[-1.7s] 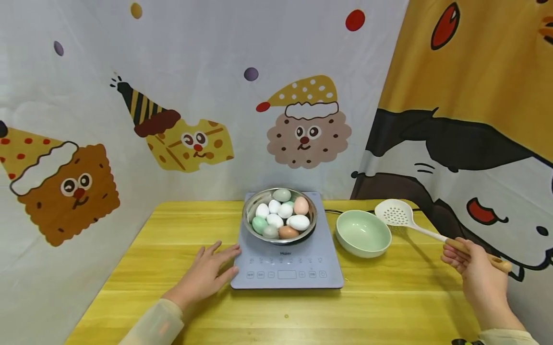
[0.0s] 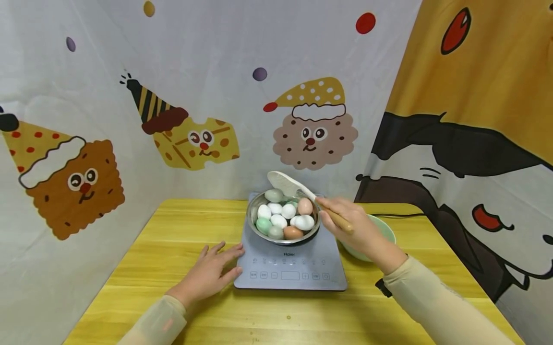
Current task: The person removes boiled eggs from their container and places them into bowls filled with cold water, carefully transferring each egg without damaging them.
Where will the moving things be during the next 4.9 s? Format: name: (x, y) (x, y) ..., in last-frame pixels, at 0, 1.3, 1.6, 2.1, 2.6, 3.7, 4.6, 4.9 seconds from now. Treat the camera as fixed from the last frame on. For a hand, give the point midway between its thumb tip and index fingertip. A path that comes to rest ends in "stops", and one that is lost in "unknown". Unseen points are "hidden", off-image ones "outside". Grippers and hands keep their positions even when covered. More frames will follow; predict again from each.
white slotted spoon with wooden handle: (309, 196) (302, 206) (301, 206) (293, 211) (294, 216) (312, 223) (433, 242) (424, 250)
gray egg: (275, 196) (260, 211) (257, 214) (256, 214) (259, 220) (268, 217) (372, 226) (369, 236)
right hand: (321, 208) (317, 214) (316, 209) (303, 218) (303, 223) (335, 220) (462, 239) (453, 248)

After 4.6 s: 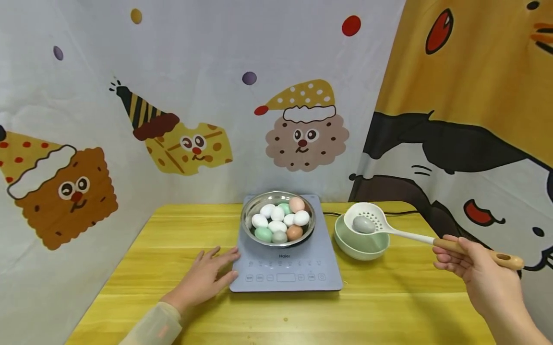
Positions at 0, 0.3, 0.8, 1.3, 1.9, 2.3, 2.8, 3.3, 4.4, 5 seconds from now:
white slotted spoon with wooden handle: (423, 239) (416, 247) (408, 245) (411, 241) (389, 224) (341, 211) (330, 220) (333, 214) (309, 203) (334, 196)
gray egg: (364, 224) (361, 234) (355, 236) (351, 241) stops
right hand: (451, 235) (443, 243) (430, 244) (434, 247) (416, 230) (360, 228) (342, 243) (344, 232) (318, 224) (350, 195)

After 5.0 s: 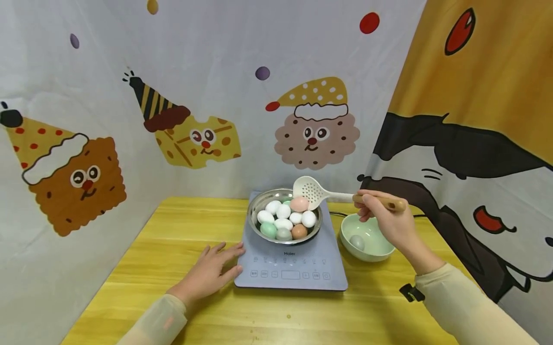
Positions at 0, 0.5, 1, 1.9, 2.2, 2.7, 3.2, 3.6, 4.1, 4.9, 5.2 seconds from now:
white slotted spoon with wooden handle: (344, 196) (340, 198) (351, 202) (432, 246) (416, 245) (436, 232) (341, 207) (312, 207) (313, 206) (309, 212) (317, 204)
pale pink egg: (299, 204) (292, 199) (296, 192) (373, 234) stops
right hand: (361, 196) (358, 195) (380, 196) (455, 248) (434, 259) (458, 248) (363, 224) (325, 224) (325, 224) (323, 223) (334, 211)

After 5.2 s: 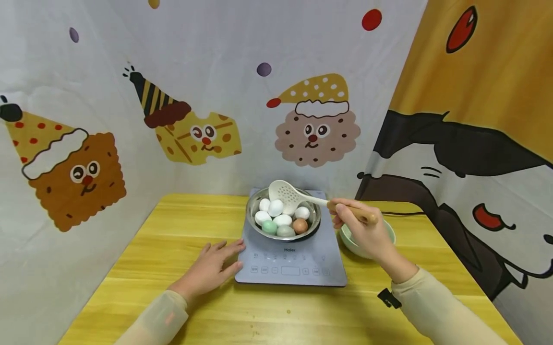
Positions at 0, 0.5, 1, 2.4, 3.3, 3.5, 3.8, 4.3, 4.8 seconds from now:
white slotted spoon with wooden handle: (318, 201) (317, 205) (308, 202) (314, 218) (430, 238) (426, 242) (417, 240) (417, 230) (330, 211)
white egg: (276, 208) (270, 213) (264, 214) (267, 212) (368, 222) (366, 227) (353, 229) (353, 239) (353, 239)
right hand: (335, 208) (335, 206) (321, 204) (338, 211) (461, 234) (456, 238) (440, 240) (435, 238) (352, 226)

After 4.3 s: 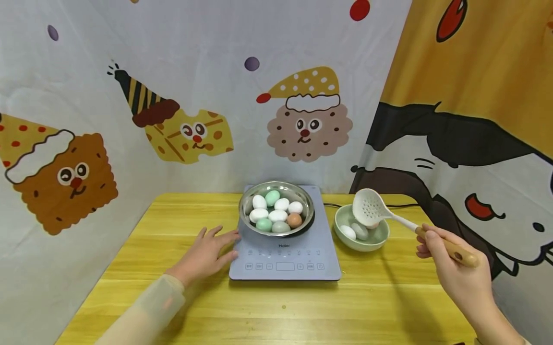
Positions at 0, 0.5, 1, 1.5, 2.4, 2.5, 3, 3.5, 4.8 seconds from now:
white slotted spoon with wooden handle: (408, 223) (320, 207) (293, 202) (289, 203) (292, 205) (291, 204) (278, 196) (293, 195) (412, 217)
white egg: (258, 216) (258, 216) (258, 216) (258, 216) (258, 216) (258, 216) (258, 216) (250, 211) (347, 206)
right hand: (426, 230) (341, 221) (304, 217) (302, 216) (304, 215) (302, 215) (287, 202) (307, 187) (441, 212)

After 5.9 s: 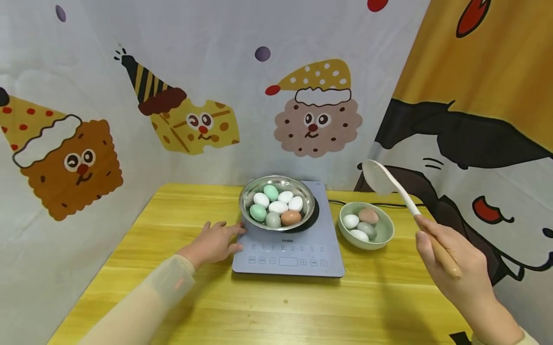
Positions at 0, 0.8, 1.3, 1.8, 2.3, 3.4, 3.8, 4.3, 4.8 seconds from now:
white slotted spoon with wooden handle: (410, 203) (282, 208) (289, 207) (307, 214) (316, 215) (436, 237) (435, 245) (431, 245) (431, 242)
mint green egg: (257, 213) (257, 213) (254, 214) (257, 211) (266, 208) (373, 210) (375, 215) (369, 218) (370, 217)
right hand: (420, 226) (292, 224) (302, 208) (331, 207) (345, 210) (475, 238) (476, 248) (469, 249) (463, 246)

